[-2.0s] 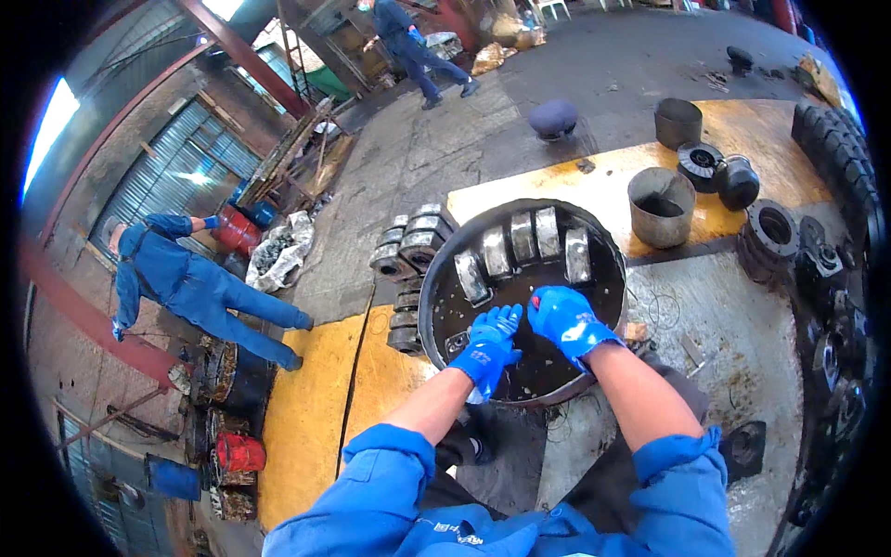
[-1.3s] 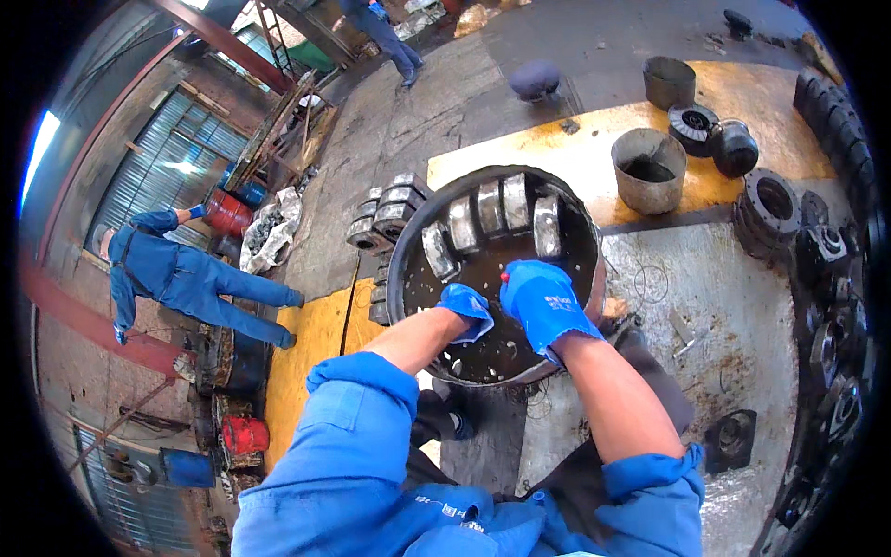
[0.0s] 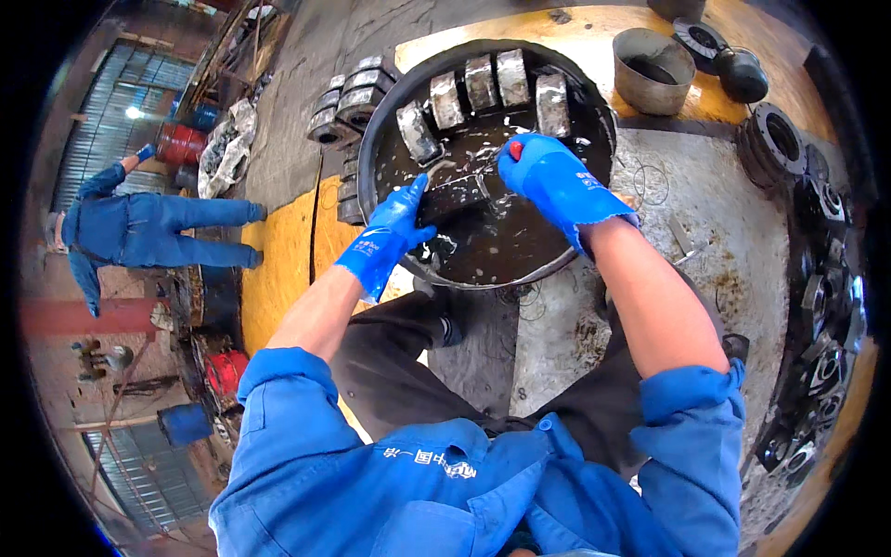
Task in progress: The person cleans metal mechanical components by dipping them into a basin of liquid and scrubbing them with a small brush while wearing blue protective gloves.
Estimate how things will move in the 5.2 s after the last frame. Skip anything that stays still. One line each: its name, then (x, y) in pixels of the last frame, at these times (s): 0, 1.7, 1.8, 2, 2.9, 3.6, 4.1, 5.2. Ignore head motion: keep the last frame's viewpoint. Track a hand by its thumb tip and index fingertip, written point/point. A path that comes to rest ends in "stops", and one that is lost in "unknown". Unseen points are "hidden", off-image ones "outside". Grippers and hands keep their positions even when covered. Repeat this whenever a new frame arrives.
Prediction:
small brush with red-tipped handle: (514, 152) (489, 170) (491, 170) (513, 169) (511, 158) (523, 122) (503, 174) (456, 225)
rounded metal bearing housing: (452, 195) (456, 192) (457, 191) (476, 193) (494, 188) (458, 179) (454, 182) (454, 196)
left hand: (432, 231)/(424, 175) (451, 204)/(432, 164) (452, 208)/(435, 167) (465, 219)/(456, 173) (480, 203)/(486, 169) (441, 182)/(445, 171) (431, 202)/(422, 169) (449, 215)/(429, 181)
right hand: (508, 153)/(513, 160) (481, 156)/(480, 156) (483, 157)/(483, 158) (498, 165)/(500, 171) (501, 147)/(501, 145) (505, 125)/(510, 127) (490, 169)/(495, 174) (451, 224)/(448, 215)

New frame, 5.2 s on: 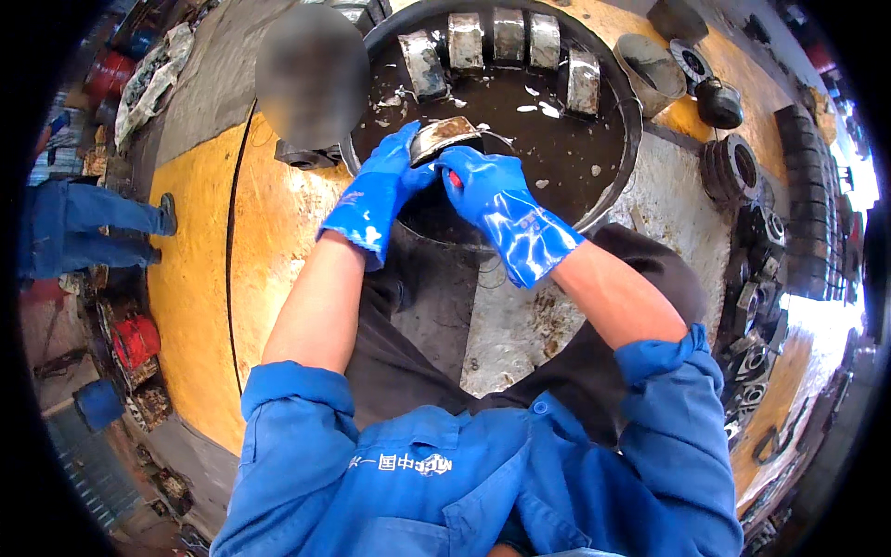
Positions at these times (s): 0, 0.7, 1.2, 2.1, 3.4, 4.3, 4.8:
small brush with red-tipped handle: (454, 178) (476, 159) (497, 147) (455, 142) (456, 143) (453, 175) (456, 153)
rounded metal bearing housing: (445, 145) (434, 140) (435, 133) (420, 137) (423, 133) (425, 135) (434, 139)
left hand: (438, 165)/(416, 123) (432, 145)/(414, 126) (413, 125)/(417, 132) (399, 123)/(397, 139) (398, 121)/(399, 141) (386, 119)/(395, 119) (432, 146)/(430, 129)
right hand: (449, 176)/(446, 165) (460, 162)/(453, 155) (462, 153)/(472, 133) (439, 161)/(424, 155) (444, 152)/(437, 146) (437, 184)/(426, 169) (449, 164)/(453, 145)

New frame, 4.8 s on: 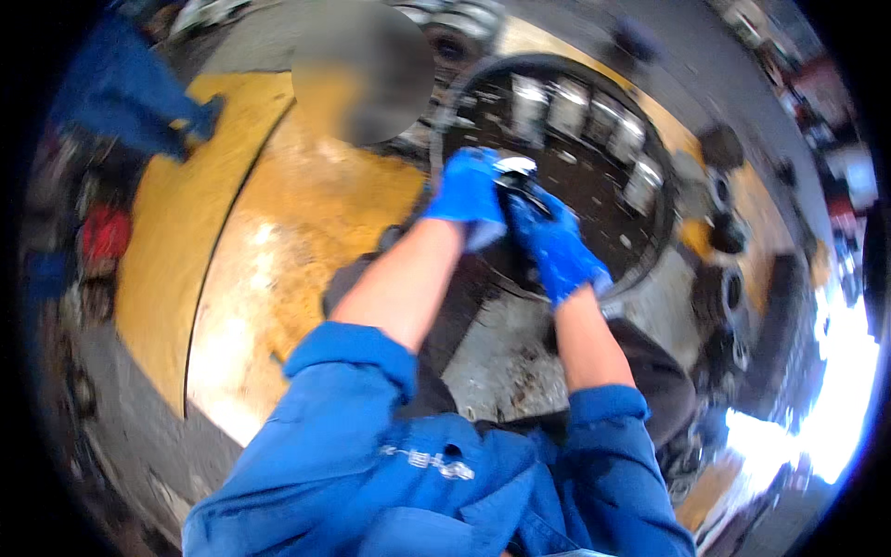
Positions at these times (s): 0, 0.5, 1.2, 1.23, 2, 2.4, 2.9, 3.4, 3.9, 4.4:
small brush with red-tipped handle: (526, 199) (570, 199) (561, 190) (561, 190) (551, 179) (529, 191) (576, 203) (529, 254) (533, 201) (566, 233)
left hand: (509, 183)/(511, 168) (512, 163)/(489, 152) (513, 171)/(506, 154) (513, 164)/(505, 153) (508, 184)/(501, 173) (507, 180)/(501, 166) (509, 175)/(500, 161) (507, 181)/(503, 168) (507, 169)/(504, 162) (508, 186)/(501, 166)
right hand: (519, 206)/(525, 190) (536, 184)/(522, 182) (502, 200)/(503, 189) (507, 201)/(506, 189) (512, 183)/(508, 185) (517, 190)/(519, 182) (544, 199)/(528, 204) (523, 233)/(512, 213) (511, 201)/(510, 192) (533, 203)/(523, 194)

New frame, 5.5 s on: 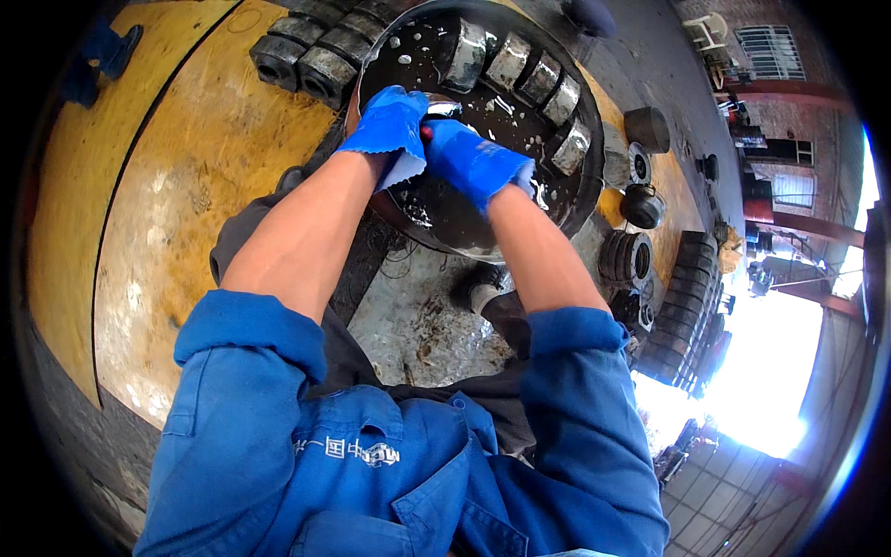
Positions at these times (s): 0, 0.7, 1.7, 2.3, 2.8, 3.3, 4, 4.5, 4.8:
small brush with red-tipped handle: (427, 132) (489, 143) (493, 175) (446, 145) (457, 134) (450, 143) (471, 141) (468, 185) (516, 178)
rounded metal bearing housing: (440, 113) (444, 122) (440, 122) (440, 118) (447, 121) (449, 122) (451, 126) (455, 138) (453, 138)
left hand: (421, 102)/(415, 106) (419, 122)/(422, 107) (412, 129)/(413, 111) (406, 136)/(411, 113) (423, 126)/(424, 115) (430, 131)/(426, 115) (437, 121)/(425, 110) (459, 139)/(433, 114) (450, 143)/(425, 111)
right hand: (412, 149)/(411, 140) (443, 143)/(432, 141) (446, 152)/(446, 146) (419, 160)/(411, 145) (440, 143)/(443, 141) (436, 159)/(433, 146) (436, 150)/(429, 143) (468, 187)/(461, 167) (502, 180)/(502, 171)

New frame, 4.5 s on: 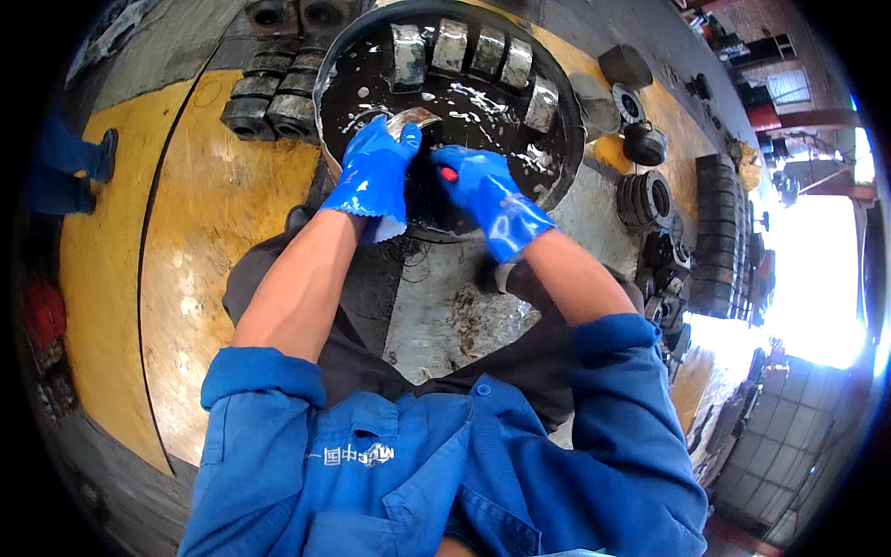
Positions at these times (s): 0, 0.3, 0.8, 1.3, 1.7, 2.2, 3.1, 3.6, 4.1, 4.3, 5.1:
small brush with red-tipped handle: (445, 171) (491, 150) (491, 128) (513, 110) (471, 121) (433, 145) (535, 102) (558, 95) (559, 95) (558, 103) (472, 125)
rounded metal bearing housing: (414, 132) (417, 133) (415, 139) (423, 149) (380, 165) (358, 185) (401, 175) (420, 161) (437, 150) (458, 143) (403, 145)
left hand: (419, 132)/(390, 119) (416, 138)/(385, 118) (416, 151)/(380, 120) (432, 167)/(402, 125) (383, 125)/(374, 120) (364, 106)/(364, 118) (461, 167)/(454, 144) (442, 153)/(430, 152) (410, 145)/(413, 130) (410, 143)/(424, 111) (361, 136)/(385, 114)
right hand: (445, 173)/(433, 157) (478, 156)/(477, 148) (482, 122)/(468, 126) (503, 118)/(498, 112) (462, 126)/(459, 128) (429, 150)/(421, 160) (526, 107)/(521, 115) (547, 112)/(542, 113) (553, 106)/(543, 110) (549, 105)/(540, 112) (473, 120)/(462, 129)

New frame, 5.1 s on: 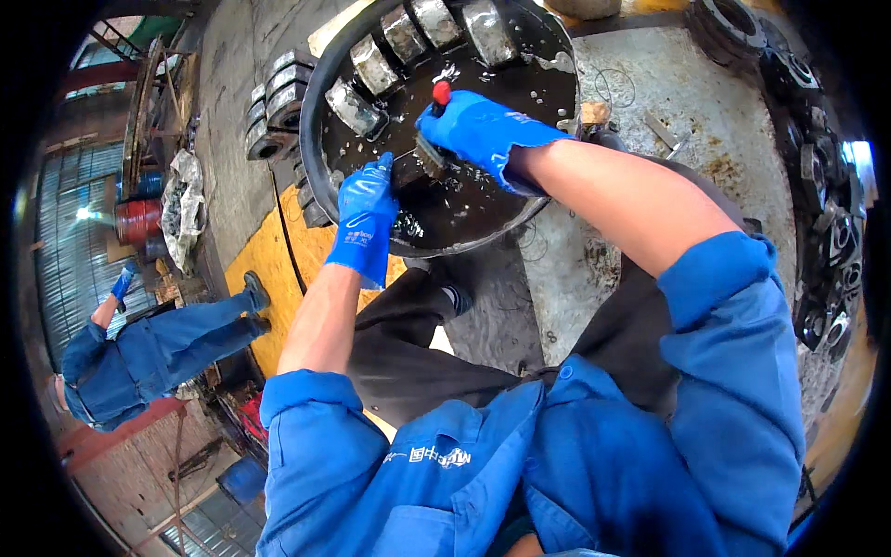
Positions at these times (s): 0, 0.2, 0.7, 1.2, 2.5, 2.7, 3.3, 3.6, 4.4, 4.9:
small brush with red-tipped handle: (436, 121) (456, 110) (464, 101) (464, 74) (434, 113) (413, 143) (436, 131) (440, 149) (437, 181) (460, 136)
rounded metal bearing housing: (415, 173) (416, 173) (430, 169) (447, 172) (418, 165) (398, 177) (414, 168) (415, 169) (409, 169) (416, 164)
left hand: (384, 189)/(387, 157) (389, 195)/(389, 161) (427, 196)/(411, 141) (447, 188)/(441, 131) (386, 150)/(396, 139) (371, 159)/(390, 156) (404, 174)/(392, 155) (413, 183)/(384, 156) (423, 195)/(378, 155) (423, 195)/(377, 157)
right hand: (424, 123)/(436, 128) (446, 109)/(458, 118) (447, 103)/(468, 117) (453, 75)/(468, 82) (409, 116)/(423, 119) (396, 142)/(407, 145) (427, 144)/(420, 134) (434, 161)/(418, 151) (442, 181)/(418, 175) (456, 139)/(439, 129)

